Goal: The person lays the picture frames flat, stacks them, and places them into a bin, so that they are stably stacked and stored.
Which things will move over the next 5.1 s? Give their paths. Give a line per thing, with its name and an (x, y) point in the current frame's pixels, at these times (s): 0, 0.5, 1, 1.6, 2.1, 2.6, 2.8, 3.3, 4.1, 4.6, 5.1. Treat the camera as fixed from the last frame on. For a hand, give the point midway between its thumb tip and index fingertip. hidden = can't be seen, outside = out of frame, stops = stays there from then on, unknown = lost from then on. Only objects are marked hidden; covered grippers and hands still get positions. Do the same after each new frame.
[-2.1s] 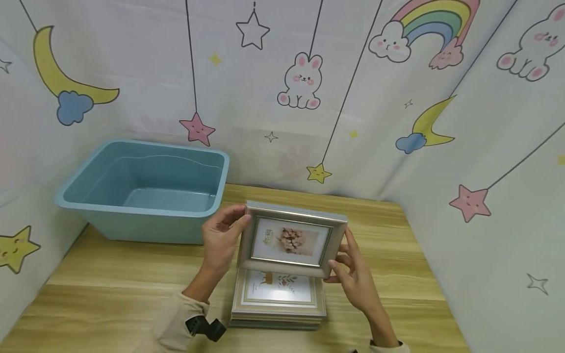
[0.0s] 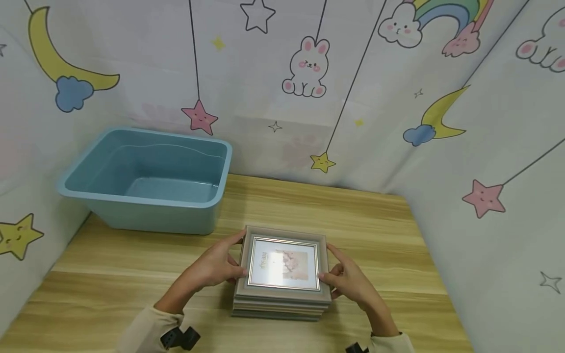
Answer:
blue plastic bin: (151, 180) (151, 180) (151, 180) (151, 180) (154, 183) (183, 181) (201, 181) (249, 185) (289, 187) stops
left hand: (243, 251) (242, 253) (215, 227) (118, 187) (98, 187) (126, 195) (142, 198) (189, 200) (235, 197) (226, 223) (236, 251)

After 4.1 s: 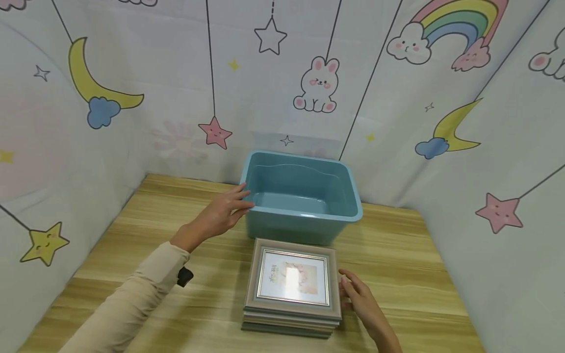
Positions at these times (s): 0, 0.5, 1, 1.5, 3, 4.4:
silver picture frame with pink flower photo: (294, 278) (294, 278) (294, 278) (293, 279) (294, 274) (317, 165)
stack of picture frames: (290, 321) (290, 321) (290, 321) (290, 321) (289, 319) (309, 217)
left hand: (247, 208) (238, 232) (247, 261) (250, 264) (256, 256) (264, 146)
right hand: (334, 270) (334, 267) (327, 273) (325, 276) (328, 270) (365, 165)

